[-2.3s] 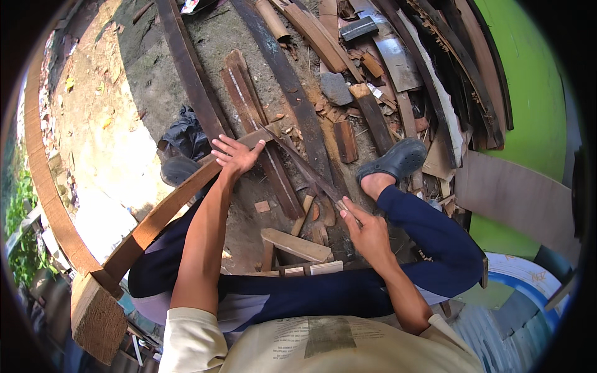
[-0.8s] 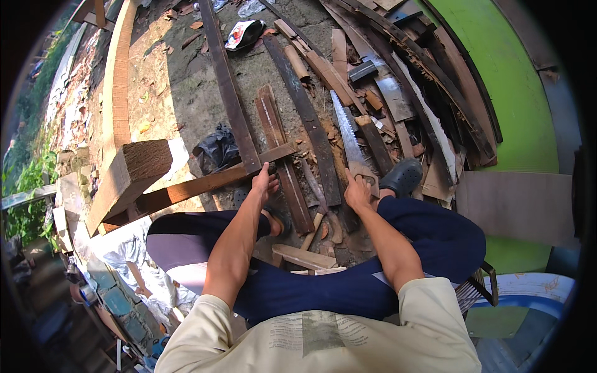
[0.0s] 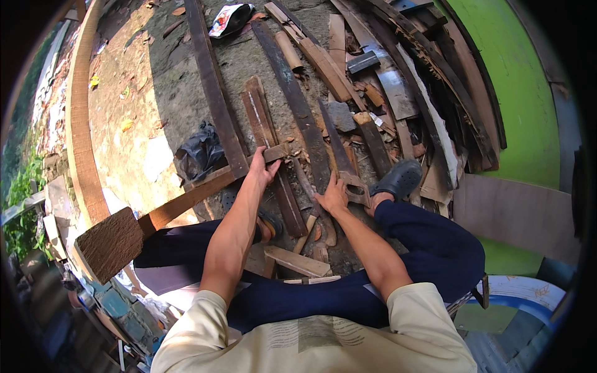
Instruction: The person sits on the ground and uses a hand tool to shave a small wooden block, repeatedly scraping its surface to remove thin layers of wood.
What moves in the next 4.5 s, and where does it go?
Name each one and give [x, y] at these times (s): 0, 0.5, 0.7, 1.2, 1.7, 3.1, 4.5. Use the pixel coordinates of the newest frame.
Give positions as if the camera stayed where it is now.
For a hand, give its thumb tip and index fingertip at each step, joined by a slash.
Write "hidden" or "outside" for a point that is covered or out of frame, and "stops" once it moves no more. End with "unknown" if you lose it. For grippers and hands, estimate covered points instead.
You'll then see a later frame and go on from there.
hand saw with wooden handle: [340, 157] [340, 157] [340, 157] [340, 157] [342, 152] [307, 189] [301, 182]
short dark wooden block: [319, 184] [303, 162] [284, 163] [279, 175] [279, 171] stops
large wooden frame: [194, 197] [177, 204] [168, 207] [180, 201] [178, 198] [175, 203] [175, 203]
left hand: [263, 142]/[272, 149] [258, 140]/[267, 146] [253, 140]/[263, 145] [267, 138]/[281, 151] [267, 143]/[279, 167] [281, 141]/[245, 135] [287, 163]/[259, 160]
right hand: [315, 195]/[336, 171] [300, 195]/[320, 174] [283, 192]/[301, 169] [298, 190]/[311, 175] [351, 195]/[353, 190] [340, 218]/[339, 196] [326, 208]/[323, 187]

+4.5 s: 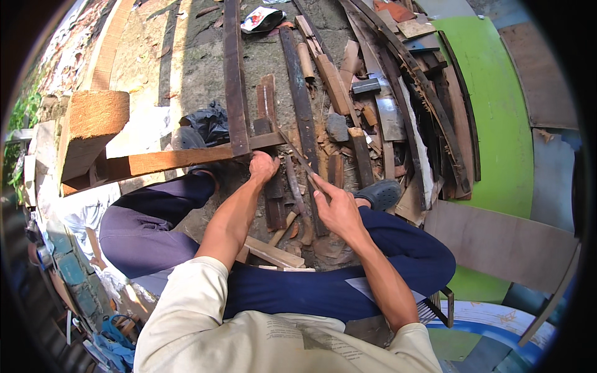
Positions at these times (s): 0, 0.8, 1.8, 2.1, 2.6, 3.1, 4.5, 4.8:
hand saw with wooden handle: [302, 162] [294, 161] [297, 164] [296, 161] [299, 168] [291, 161] [288, 159] [290, 164]
short dark wooden block: [269, 163] [271, 169] [279, 182] [276, 184] [278, 182] [278, 182] [274, 181] [273, 185]
left hand: [279, 159]/[252, 152] [279, 161]/[249, 149] [289, 177]/[259, 162] [285, 176]/[259, 165] [263, 151]/[258, 132] [263, 149]/[259, 133] [284, 167]/[260, 163] [282, 169]/[254, 161]
right hand: [318, 194]/[317, 176] [302, 191]/[301, 174] [306, 194]/[306, 177] [304, 195]/[306, 174] [305, 191]/[309, 172] [301, 191]/[305, 173] stops

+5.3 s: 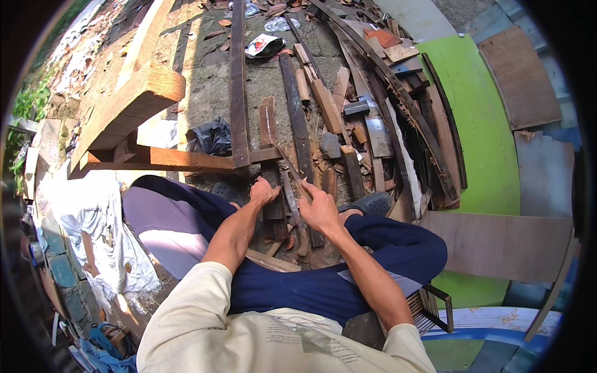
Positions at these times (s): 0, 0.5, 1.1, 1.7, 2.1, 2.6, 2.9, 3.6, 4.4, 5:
hand saw with wooden handle: [294, 173] [294, 171] [296, 174] [287, 160] [291, 163] [289, 161] [290, 163] [306, 184] [297, 173] [304, 182]
left hand: [281, 189]/[258, 181] [274, 181]/[259, 171] [276, 163]/[256, 149] [266, 173]/[254, 156] [267, 173]/[255, 156] unknown
right hand: [303, 198]/[304, 183] [302, 194]/[304, 180] [308, 209]/[309, 189] [299, 190]/[299, 173] [305, 195]/[304, 178] [301, 193]/[302, 179] [302, 200]/[303, 182] [322, 220]/[322, 200] [309, 205]/[308, 187] [316, 210]/[315, 194]

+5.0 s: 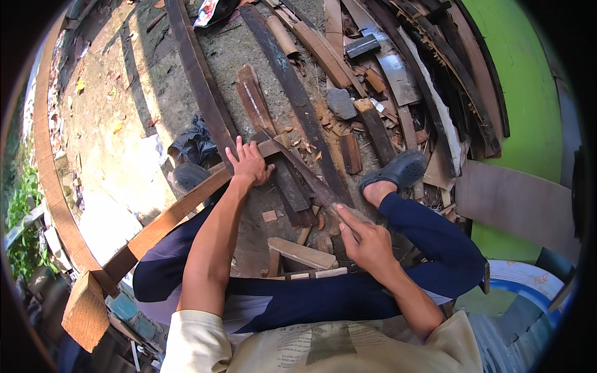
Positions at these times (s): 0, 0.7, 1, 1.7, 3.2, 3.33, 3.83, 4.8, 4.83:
hand saw with wooden handle: [315, 184] [292, 160] [293, 157] [303, 179] [312, 189] [292, 160] [278, 148] [284, 154] [287, 157]
left hand: [273, 166]/[250, 142] [273, 170]/[250, 144] [273, 169]/[252, 143] [261, 160]/[227, 132] [259, 168]/[215, 142] [259, 165]/[216, 139] stops
right hand: [337, 218]/[332, 196] [319, 197]/[313, 177] [322, 197]/[317, 178] [330, 218]/[328, 195] [338, 225]/[333, 203] [317, 192]/[312, 174] [301, 179]/[296, 164] [314, 190]/[307, 173] [314, 196]/[307, 178]

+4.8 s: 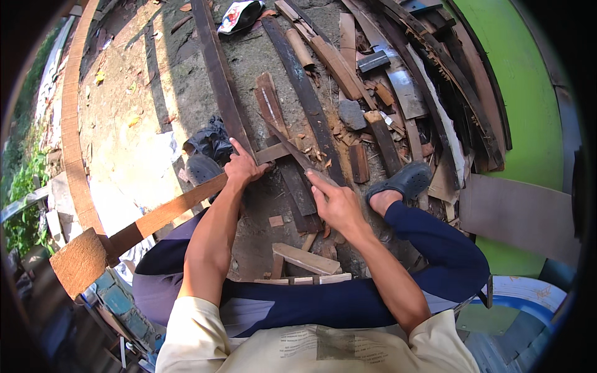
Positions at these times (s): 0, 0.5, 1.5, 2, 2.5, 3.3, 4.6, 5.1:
hand saw with wooden handle: [298, 156] [287, 149] [295, 156] [301, 162] [319, 182] [302, 156] [319, 186] [324, 191]
right hand: [321, 193]/[315, 176] [311, 189]/[304, 171] [316, 193]/[310, 174] [319, 203]/[314, 184] [332, 225]/[328, 204] [324, 192]/[318, 174] [342, 225]/[335, 205] [354, 240]/[348, 220]

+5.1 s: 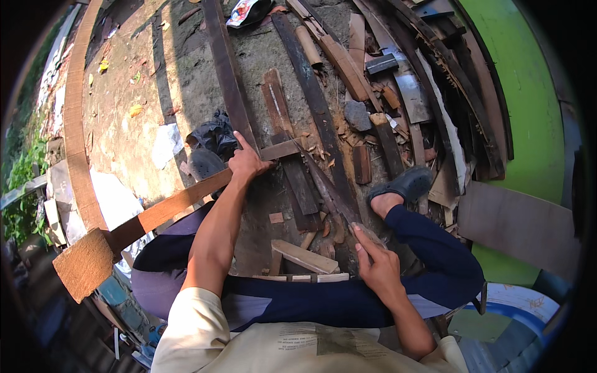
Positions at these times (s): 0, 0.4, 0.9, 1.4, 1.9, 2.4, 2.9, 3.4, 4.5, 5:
hand saw with wooden handle: [331, 193] [303, 155] [304, 155] [311, 168] [303, 155] [307, 160] [310, 161] [317, 177] [314, 177] [315, 181]
left hand: [274, 166]/[233, 132] [271, 164]/[232, 132] [270, 164]/[231, 131] [269, 165]/[230, 132] [268, 162]/[229, 129] [269, 162]/[229, 129] [271, 161]/[231, 128] [273, 160]/[234, 127] [298, 170]/[267, 139] [303, 146]/[256, 137]
right hand: [357, 244]/[353, 224] [321, 196]/[317, 175] [323, 199]/[317, 179] [327, 208]/[322, 187] [314, 192]/[310, 172] [326, 197]/[322, 180] [319, 188]/[316, 171] [330, 215]/[332, 189] [331, 203]/[324, 170] [333, 213]/[325, 175]

